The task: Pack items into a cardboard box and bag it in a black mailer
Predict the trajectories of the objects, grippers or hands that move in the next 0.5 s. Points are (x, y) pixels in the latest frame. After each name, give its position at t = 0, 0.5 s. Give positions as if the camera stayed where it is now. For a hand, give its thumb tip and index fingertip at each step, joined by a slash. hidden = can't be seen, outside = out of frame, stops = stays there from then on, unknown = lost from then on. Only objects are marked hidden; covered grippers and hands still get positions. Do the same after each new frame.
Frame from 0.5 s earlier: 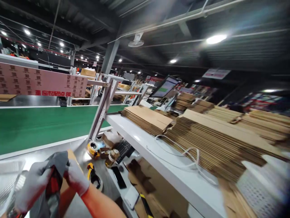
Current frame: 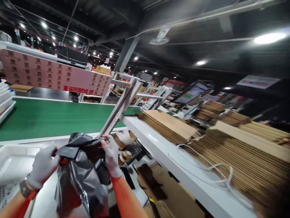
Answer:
black plastic mailer bag: (82, 173) (61, 173)
left hand: (62, 152)/(61, 152) (38, 166)/(35, 136)
right hand: (100, 139)/(100, 137) (52, 154)/(54, 147)

